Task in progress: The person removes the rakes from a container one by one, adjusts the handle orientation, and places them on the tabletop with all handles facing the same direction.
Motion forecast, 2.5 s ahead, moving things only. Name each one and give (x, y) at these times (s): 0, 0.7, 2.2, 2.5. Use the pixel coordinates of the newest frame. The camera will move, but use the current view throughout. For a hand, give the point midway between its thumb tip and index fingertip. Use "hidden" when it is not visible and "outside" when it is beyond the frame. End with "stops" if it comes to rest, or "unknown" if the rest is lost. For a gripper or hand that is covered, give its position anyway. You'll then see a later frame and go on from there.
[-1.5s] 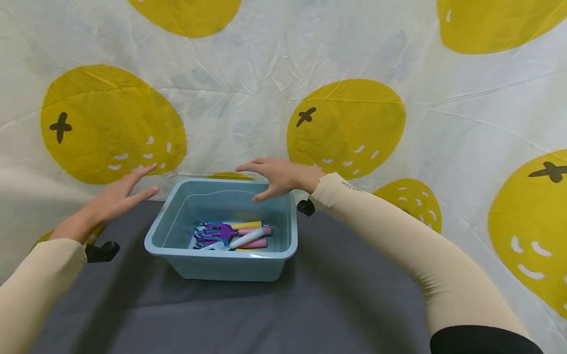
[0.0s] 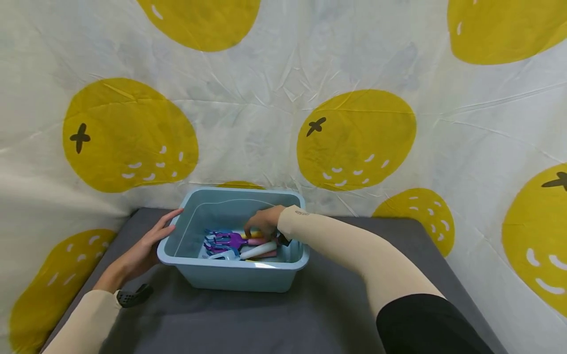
purple rake with pink handle: (246, 241) (247, 243) (276, 182) (305, 175)
right hand: (263, 241) (258, 247) (288, 185) (316, 185)

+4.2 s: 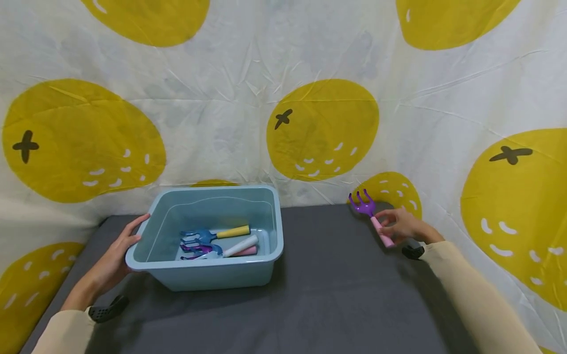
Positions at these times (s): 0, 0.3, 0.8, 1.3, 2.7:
right hand: (384, 226) (386, 229) (385, 232) (385, 232) (324, 171)

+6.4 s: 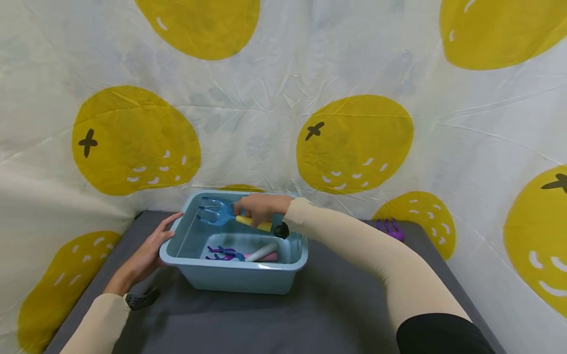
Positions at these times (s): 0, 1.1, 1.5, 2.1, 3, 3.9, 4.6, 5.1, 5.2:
blue rake with yellow handle: (236, 217) (285, 186) (310, 188) (351, 204) (372, 234) (376, 243) stops
right hand: (248, 222) (297, 196) (322, 198) (360, 213) (382, 242) (386, 250) (385, 248) (383, 229) (380, 225)

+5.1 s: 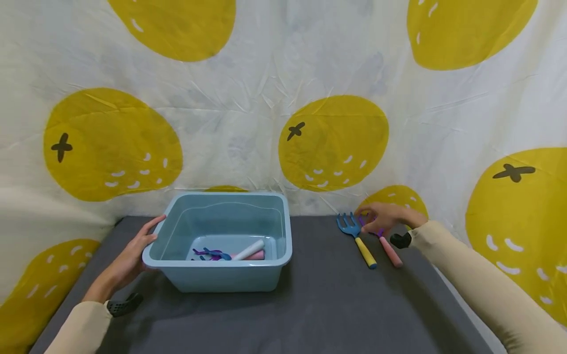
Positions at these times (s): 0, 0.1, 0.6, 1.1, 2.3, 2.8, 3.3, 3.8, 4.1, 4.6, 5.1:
pale blue rake with white handle: (234, 258) (234, 258) (234, 258) (234, 258) (234, 258) (234, 258) (234, 258) (235, 256) (233, 254) (232, 247) (237, 219)
right hand: (365, 224) (362, 220) (341, 194) (320, 185) (235, 229) (240, 249) (245, 256) (247, 258) (243, 255) (244, 247) (249, 222)

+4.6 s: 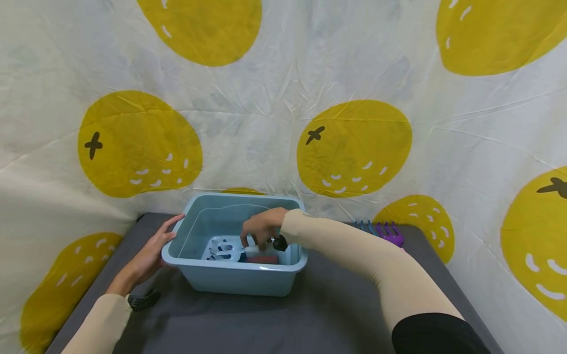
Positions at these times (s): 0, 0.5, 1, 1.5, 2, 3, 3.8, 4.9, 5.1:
pale blue rake with white handle: (245, 250) (251, 222) (273, 204) (300, 196) (324, 198) (345, 228) (353, 246) stops
right hand: (257, 251) (264, 226) (286, 210) (312, 203) (335, 207) (355, 236) (361, 252) stops

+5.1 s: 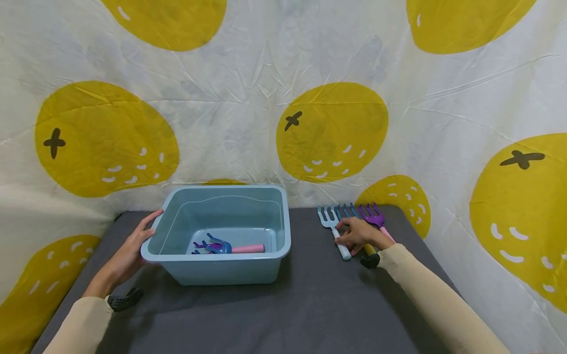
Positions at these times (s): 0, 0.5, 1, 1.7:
right hand: (342, 236) (334, 214) (309, 190) (279, 184)

